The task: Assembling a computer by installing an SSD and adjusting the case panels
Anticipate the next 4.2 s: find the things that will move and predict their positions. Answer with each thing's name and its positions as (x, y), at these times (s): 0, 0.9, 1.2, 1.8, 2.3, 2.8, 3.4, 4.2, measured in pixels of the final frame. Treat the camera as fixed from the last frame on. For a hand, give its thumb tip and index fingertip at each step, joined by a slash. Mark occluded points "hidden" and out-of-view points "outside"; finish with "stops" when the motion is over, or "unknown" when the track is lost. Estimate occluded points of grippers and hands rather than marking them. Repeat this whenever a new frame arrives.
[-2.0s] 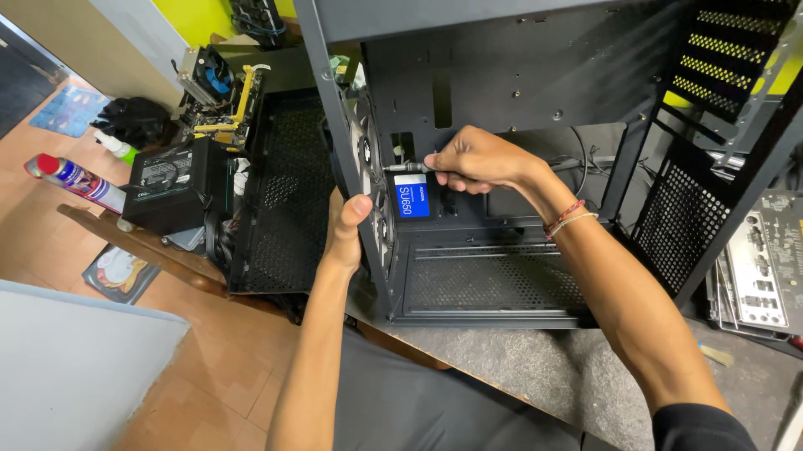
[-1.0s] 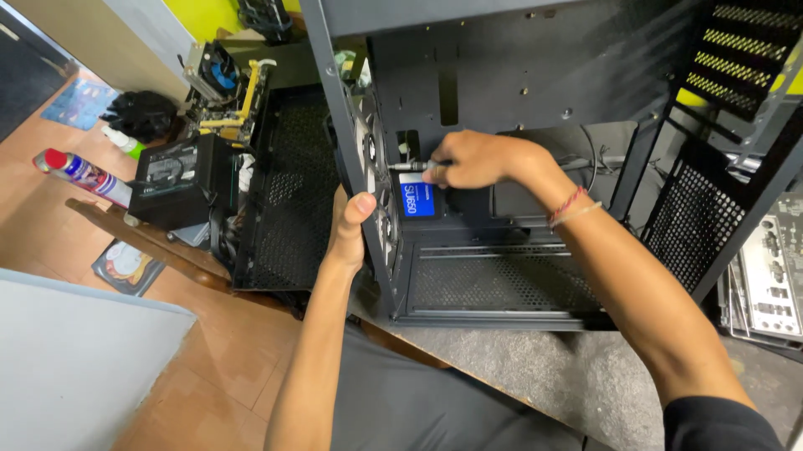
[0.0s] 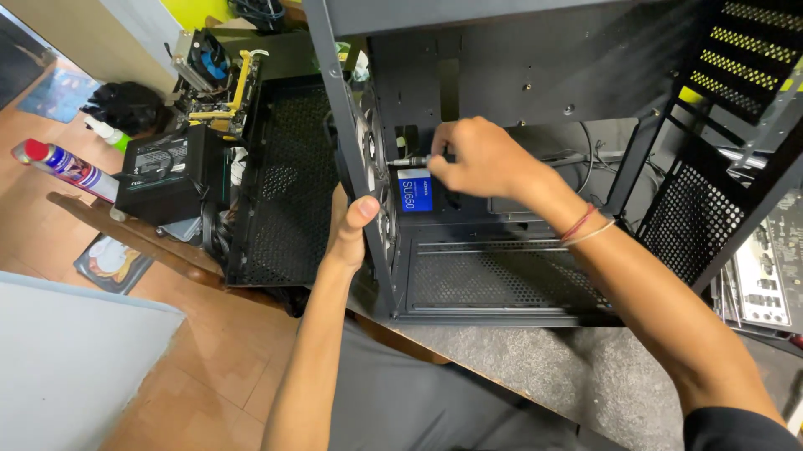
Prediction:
left hand: (382, 193)/(388, 150) (378, 192)/(382, 148) (380, 197)/(384, 150) (378, 197)/(384, 153) (377, 203)/(379, 150) (383, 209)/(384, 152) (379, 209)/(375, 151) (376, 210)/(371, 149)
right hand: (433, 166)/(440, 162) (434, 155)/(436, 172) (431, 157)/(433, 167) (421, 168)/(447, 169) (446, 166)/(456, 157) (421, 168)/(452, 167) (445, 172)/(443, 160) (443, 169)/(438, 168)

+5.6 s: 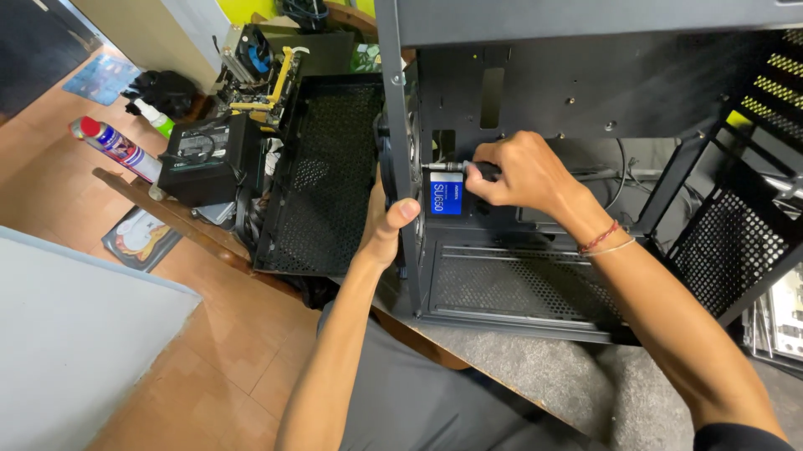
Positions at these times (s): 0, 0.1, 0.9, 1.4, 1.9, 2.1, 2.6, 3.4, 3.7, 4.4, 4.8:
right hand: (467, 172)/(482, 173) (467, 173)/(487, 170) (469, 172)/(470, 195) (471, 171)/(473, 185) (480, 165)/(473, 155) (478, 170)/(470, 160) (474, 167)/(474, 188) (466, 181)/(477, 170) (468, 168)/(480, 176) (481, 171)/(482, 175) (479, 174)/(480, 163)

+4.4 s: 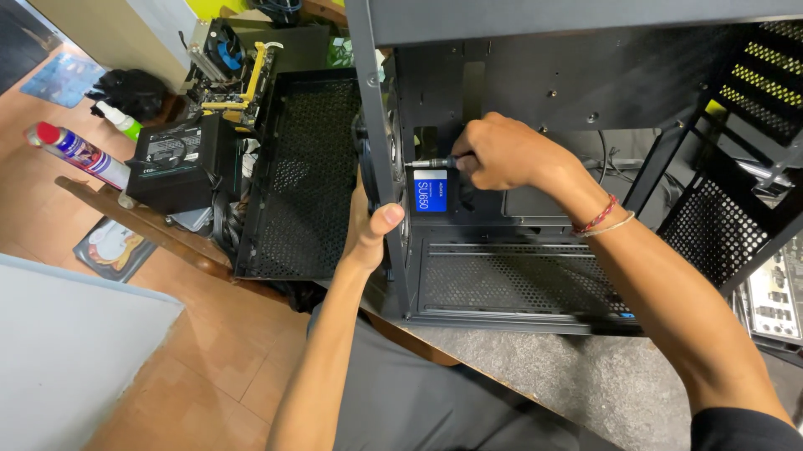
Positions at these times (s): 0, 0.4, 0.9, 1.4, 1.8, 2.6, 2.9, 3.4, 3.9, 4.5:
right hand: (466, 168)/(466, 171) (464, 170)/(465, 159) (465, 167)/(460, 161) (456, 170)/(455, 159) (460, 171)/(460, 163) (465, 173)/(461, 164) (457, 174)/(460, 176) (462, 169)/(464, 165) (461, 172)/(463, 159) (466, 171)/(465, 152)

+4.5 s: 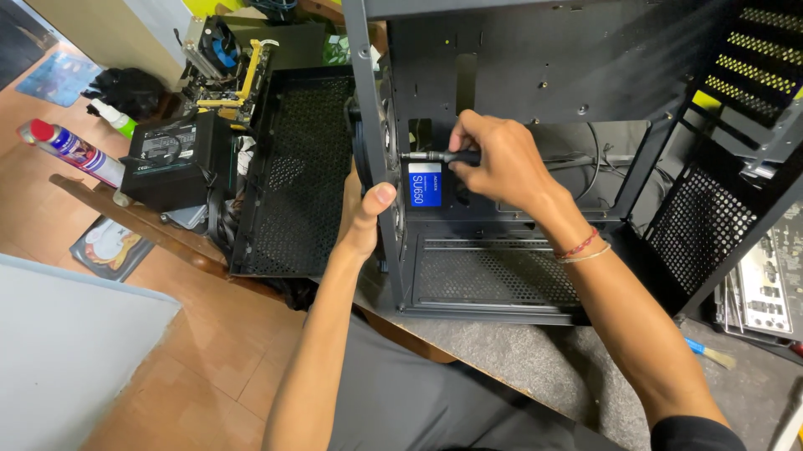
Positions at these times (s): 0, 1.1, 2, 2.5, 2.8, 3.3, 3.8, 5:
black and silver screwdriver: (449, 157) (447, 163) (489, 223) (498, 223) (499, 227) (492, 226) (506, 250) (496, 319)
black case fan: (365, 138) (365, 142) (370, 134) (369, 138) (368, 143) (368, 144) (363, 143) (359, 188)
left hand: (394, 185)/(389, 132) (398, 191)/(392, 135) (399, 184)/(399, 133) (397, 181)/(393, 128) (397, 186)/(395, 134) (399, 185)/(397, 135) (389, 184)/(390, 139) (361, 216)/(374, 163)
right hand: (459, 166)/(458, 147) (458, 169)/(447, 160) (460, 225)/(470, 233) (484, 222)/(482, 228) (483, 225)/(478, 231) (475, 234)/(478, 223) (475, 261)/(482, 262) (451, 337)/(471, 327)

